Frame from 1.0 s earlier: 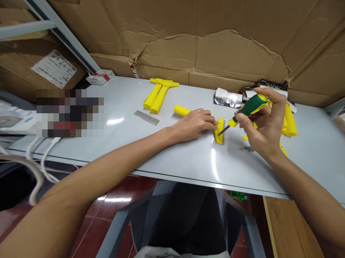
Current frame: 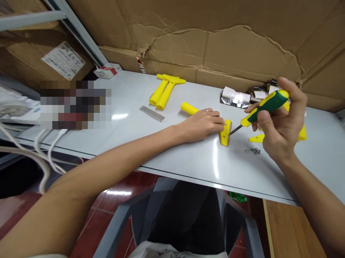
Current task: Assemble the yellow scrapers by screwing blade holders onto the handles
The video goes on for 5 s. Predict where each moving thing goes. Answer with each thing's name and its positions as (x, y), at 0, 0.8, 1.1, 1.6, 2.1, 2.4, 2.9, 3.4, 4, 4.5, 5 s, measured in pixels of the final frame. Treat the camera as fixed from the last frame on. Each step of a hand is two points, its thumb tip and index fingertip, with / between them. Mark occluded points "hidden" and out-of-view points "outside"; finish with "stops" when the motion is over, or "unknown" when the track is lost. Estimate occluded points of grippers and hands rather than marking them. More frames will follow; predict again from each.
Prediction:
green and yellow screwdriver: (261, 110) (252, 112) (250, 113) (247, 115) (251, 116) (253, 120) (273, 105) (252, 113) (250, 114) (252, 113) (265, 106)
left hand: (214, 126)/(220, 131) (212, 124)/(221, 131) (213, 124)/(221, 131) (215, 125)/(216, 122) (214, 125)/(212, 124) (215, 126)/(213, 124) (217, 131)/(214, 129) (217, 129)/(220, 127) stops
right hand: (255, 115)/(280, 80) (256, 118)/(265, 93) (251, 119)/(262, 93) (236, 130)/(256, 95) (234, 122)/(259, 98) (238, 130)/(264, 103) (274, 105)/(302, 76) (260, 112)/(266, 82) (255, 118)/(260, 88) (247, 118)/(258, 95) (265, 107)/(284, 80)

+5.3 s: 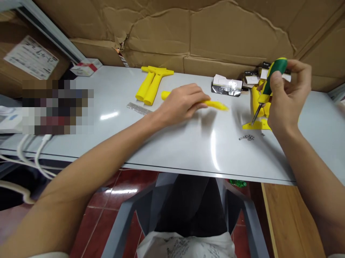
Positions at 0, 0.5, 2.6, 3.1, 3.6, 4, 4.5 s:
yellow scraper with metal blade: (202, 102) (208, 104) (192, 105) (205, 109) (209, 113) (208, 114) (207, 116)
green and yellow screwdriver: (268, 87) (237, 112) (233, 122) stops
left hand: (208, 104)/(209, 103) (208, 99)/(212, 104) (206, 107)/(204, 94) (229, 117)/(220, 96) (227, 121)/(223, 98) (228, 122)/(226, 101) (229, 124)/(227, 103)
right hand: (266, 73)/(279, 67) (226, 115)/(224, 109) (263, 126)/(262, 131) (225, 122)/(226, 117) (228, 121)/(227, 119) (226, 124)/(227, 123) (224, 124)/(226, 125)

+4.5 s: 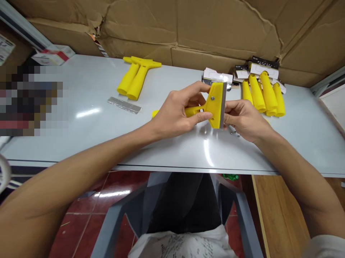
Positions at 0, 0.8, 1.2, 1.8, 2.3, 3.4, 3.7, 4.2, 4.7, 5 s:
yellow scraper with metal blade: (196, 110) (191, 103) (185, 105) (190, 108) (194, 118) (194, 107) (194, 106) (194, 106) (192, 109) (192, 109)
small metal nut: hidden hidden hidden (221, 119) (204, 123) (209, 114) stops
left hand: (220, 118)/(217, 97) (204, 107)/(205, 93) (198, 109)/(198, 98) (199, 113)/(200, 102) (201, 121)/(203, 111) (208, 110)/(205, 96) (208, 109)/(205, 96) (207, 109)/(205, 95) (211, 117)/(204, 97) (211, 115)/(205, 97)
right hand: (214, 117)/(217, 120) (232, 124)/(230, 126) (235, 131)/(232, 133) (223, 122)/(222, 121) (208, 122)/(208, 125) (207, 119)/(212, 101) (206, 120)/(214, 112) (207, 119)/(217, 114) (205, 121)/(213, 112) (205, 119)/(213, 110)

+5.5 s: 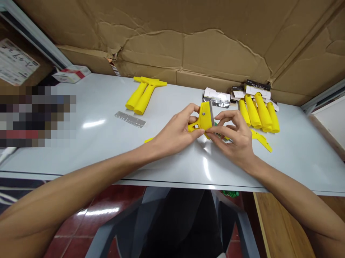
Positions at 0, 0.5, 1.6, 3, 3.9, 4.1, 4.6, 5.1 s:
left hand: (207, 130)/(204, 117) (208, 130)/(204, 117) (209, 135)/(208, 122) (207, 130)/(203, 116) (204, 129)/(202, 116) (204, 130)/(202, 117) (202, 132)/(207, 120) (203, 135)/(209, 124)
right hand: (210, 131)/(209, 132) (209, 132)/(209, 131) (208, 136)/(216, 119) (209, 131)/(209, 131) (210, 131)/(207, 132) (207, 133)/(210, 124) (204, 138)/(217, 117) (209, 135)/(210, 110)

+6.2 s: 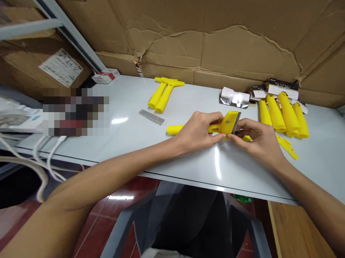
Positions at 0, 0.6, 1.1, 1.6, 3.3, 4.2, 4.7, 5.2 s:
yellow scraper with metal blade: (213, 128) (213, 136) (208, 134) (207, 131) (208, 134) (207, 133) stops
green and yellow screwdriver: (241, 135) (241, 135) (235, 129) (250, 117) (259, 111) (265, 113) (264, 110) (268, 111)
left hand: (225, 134)/(221, 131) (226, 142)/(228, 143) (223, 143)/(217, 142) (223, 138)/(213, 141) (223, 138)/(214, 142) (221, 141)/(214, 142) (222, 139)/(214, 143) (224, 140)/(213, 145)
right hand: (228, 137)/(230, 133) (233, 141)/(231, 140) (234, 134)/(234, 137) (244, 120)/(239, 100) (263, 105)/(279, 85) (270, 119)/(302, 86) (278, 114)/(290, 83) (262, 118)/(274, 79)

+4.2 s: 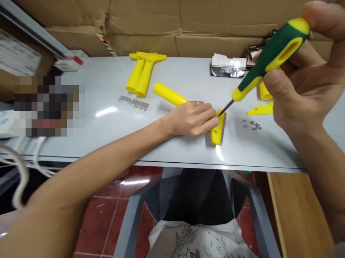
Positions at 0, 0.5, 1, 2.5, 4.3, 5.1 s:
green and yellow screwdriver: (261, 69) (259, 67) (265, 68) (264, 69) hidden (276, 63)
right hand: (268, 78)/(322, 3) (279, 68)/(301, 10) (257, 78)/(275, 13) (238, 94)/outside unknown

